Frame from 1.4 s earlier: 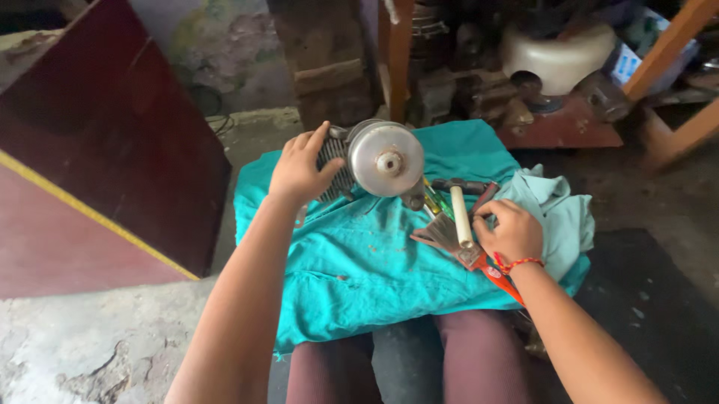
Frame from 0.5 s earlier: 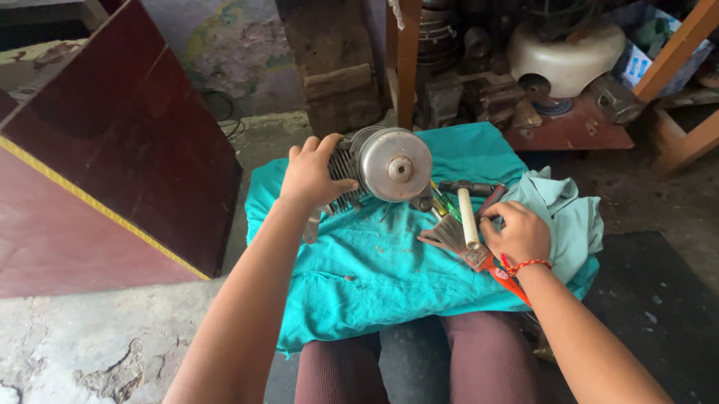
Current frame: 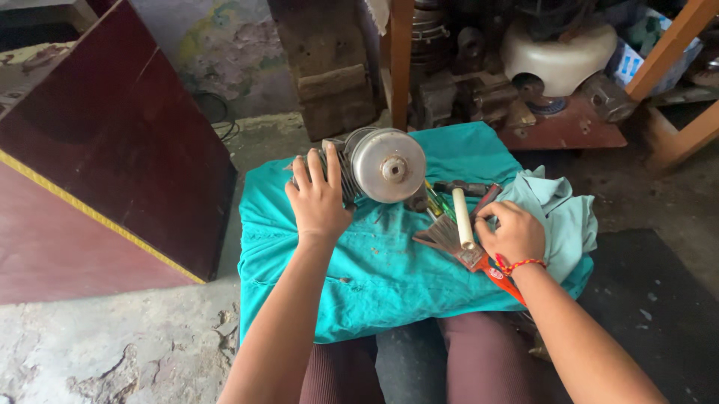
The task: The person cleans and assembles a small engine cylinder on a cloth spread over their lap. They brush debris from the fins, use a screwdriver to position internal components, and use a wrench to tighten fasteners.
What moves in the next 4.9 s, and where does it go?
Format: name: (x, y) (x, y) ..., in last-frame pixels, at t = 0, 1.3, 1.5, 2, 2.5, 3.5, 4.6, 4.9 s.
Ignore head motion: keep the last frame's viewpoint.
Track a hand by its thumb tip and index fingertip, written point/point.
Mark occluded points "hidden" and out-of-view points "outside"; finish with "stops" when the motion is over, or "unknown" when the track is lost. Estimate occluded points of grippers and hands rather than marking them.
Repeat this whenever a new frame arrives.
small metal engine with finned cylinder: (368, 171) (367, 174) (368, 168) (369, 182) (362, 151) (366, 172) (369, 202) (372, 205)
left hand: (346, 207)/(328, 143) (338, 216)/(306, 201) (336, 206)/(306, 188) (320, 171)/(316, 198) (289, 145)/(290, 136) (300, 196)/(293, 178) (296, 191)/(290, 184) (300, 196)/(290, 180)
right hand: (478, 220)/(482, 218) (432, 159)/(414, 160) (430, 157)/(410, 159) (417, 134)/(412, 147) (410, 133)/(402, 123) (423, 189)/(423, 178) (409, 166)/(412, 168) (407, 166)/(418, 167)

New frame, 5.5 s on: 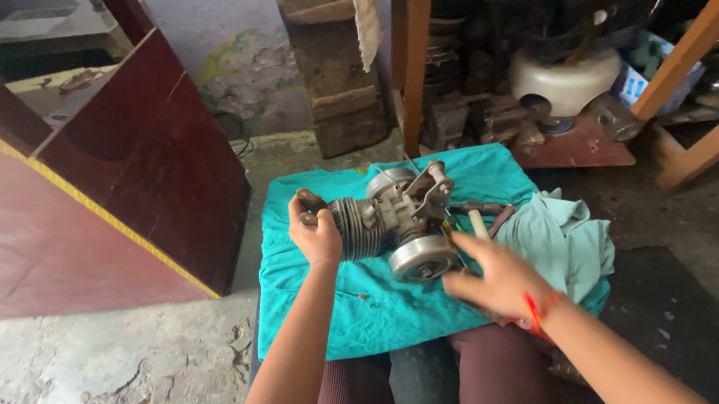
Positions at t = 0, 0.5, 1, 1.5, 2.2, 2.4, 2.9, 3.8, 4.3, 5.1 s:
small metal engine with finned cylinder: (391, 220) (387, 217) (375, 220) (384, 220) stops
paintbrush with orange handle: (515, 320) (461, 203) (406, 243) (414, 178) (409, 172) (400, 176) (409, 173) (388, 149) (398, 145) (382, 167)
left hand: (320, 212)/(309, 194) (318, 211)/(308, 194) (317, 213)/(306, 195) (317, 215)/(307, 198) (386, 254)/(363, 206) (392, 244)/(364, 199) (365, 257)/(364, 202) (359, 242)/(360, 204) stops
right hand: (453, 280)/(462, 232) (463, 184)/(482, 142) (415, 231)/(389, 232) (397, 189)/(395, 178) (393, 179)/(396, 179) (381, 180)/(381, 175) (392, 180)/(392, 178) (376, 175)/(369, 164) (381, 168)/(375, 161) (381, 168)/(378, 168)

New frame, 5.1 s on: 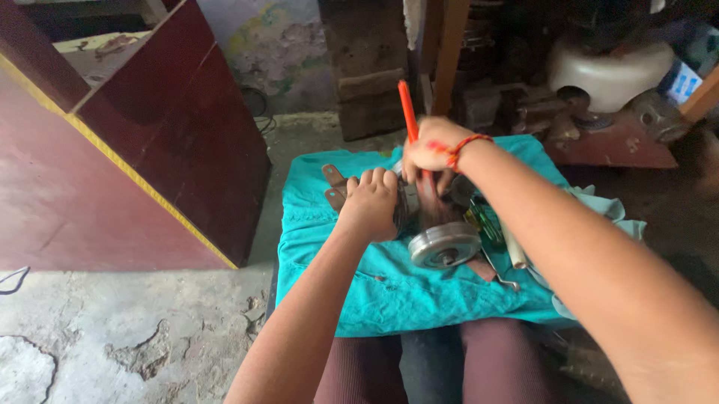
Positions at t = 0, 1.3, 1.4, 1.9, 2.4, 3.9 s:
paintbrush with orange handle: (418, 148) (460, 172) (459, 171) (451, 192) (450, 188) (467, 193)
left hand: (386, 219)/(388, 186) (422, 230)/(410, 179) (426, 225)/(418, 186) (403, 221)/(398, 176) (400, 221)/(397, 180) (389, 221)/(397, 180)
right hand: (415, 150)/(412, 150) (435, 185)/(450, 176) (433, 168)/(442, 162) (446, 200)/(439, 191) (444, 177)/(441, 176) (466, 196)/(463, 193)

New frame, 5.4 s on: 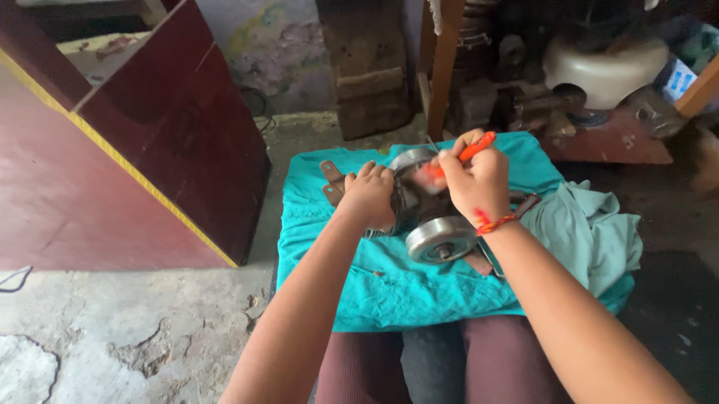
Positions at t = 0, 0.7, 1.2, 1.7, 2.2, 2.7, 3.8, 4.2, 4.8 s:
paintbrush with orange handle: (447, 165) (420, 151) (442, 207) (435, 223) (449, 208) (412, 155) (406, 168) stops
ribbed brass oil can with spout: (601, 361) (601, 361) (601, 361) (601, 361) (601, 361) (601, 361) (612, 365) (655, 382) (676, 386)
left hand: (382, 217)/(388, 179) (384, 220)/(389, 183) (386, 212)/(388, 178) (391, 213)/(390, 180) (391, 209)/(391, 178) (390, 214)/(390, 172) (389, 221)/(402, 164) stops
right hand: (455, 142)/(464, 145) (408, 155)/(421, 153) (427, 198)/(441, 201) (424, 209)/(442, 214) (443, 202)/(452, 203) (409, 157)/(418, 146) (553, 366)/(544, 343) outside/(664, 390) outside

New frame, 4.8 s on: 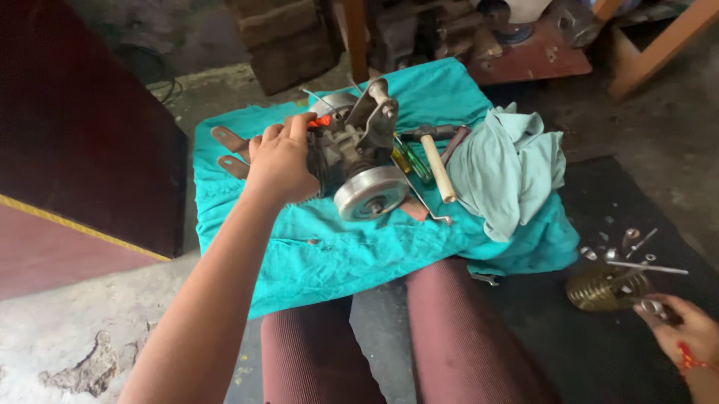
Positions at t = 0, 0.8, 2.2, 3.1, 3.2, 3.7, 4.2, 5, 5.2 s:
paintbrush with orange handle: (318, 122) (320, 121) (339, 118) (357, 119) (357, 119) (358, 118) (333, 142) (326, 126) (329, 129)
left hand: (306, 183)/(310, 117) (308, 178)/(312, 115) (314, 176)/(312, 125) (314, 179)/(315, 103) (314, 180)/(315, 105) (312, 179)/(313, 98) (313, 175)/(319, 118) (316, 173)/(304, 107) (320, 173)/(302, 116)
right hand: (634, 304)/(642, 299) (394, 156)/(404, 113) (341, 116)/(353, 112) (360, 112)/(378, 108) (359, 115)/(379, 106) (361, 113)/(379, 108) (351, 185)/(343, 150) (341, 172)/(344, 123) (338, 175)/(341, 131)

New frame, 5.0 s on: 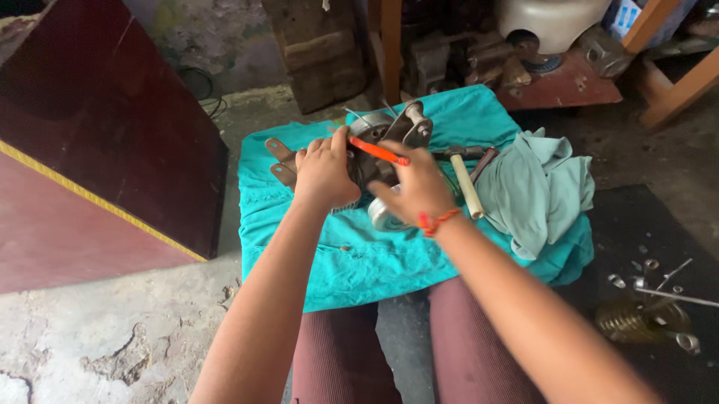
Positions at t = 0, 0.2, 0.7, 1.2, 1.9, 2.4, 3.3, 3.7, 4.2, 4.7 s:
paintbrush with orange handle: (362, 145) (364, 148) (381, 121) (384, 124) (344, 138) (381, 114) (394, 117) (385, 120) (400, 117) (385, 118)
left hand: (350, 186)/(343, 128) (354, 187)/(341, 135) (348, 191)/(331, 114) (351, 188)/(332, 116) (355, 179)/(339, 142) (353, 187)/(342, 149) (365, 188)/(335, 136) (363, 184)/(340, 147) (367, 183)/(336, 137) (366, 182)/(340, 149)
right hand: (375, 185)/(381, 143) (371, 189)/(376, 150) (381, 113)/(381, 113) (373, 117)/(378, 114) (340, 142)/(336, 131) (357, 137)/(369, 108) (359, 135)/(382, 104) (356, 139)/(371, 109) (361, 130)/(386, 105) (355, 140)/(367, 113)

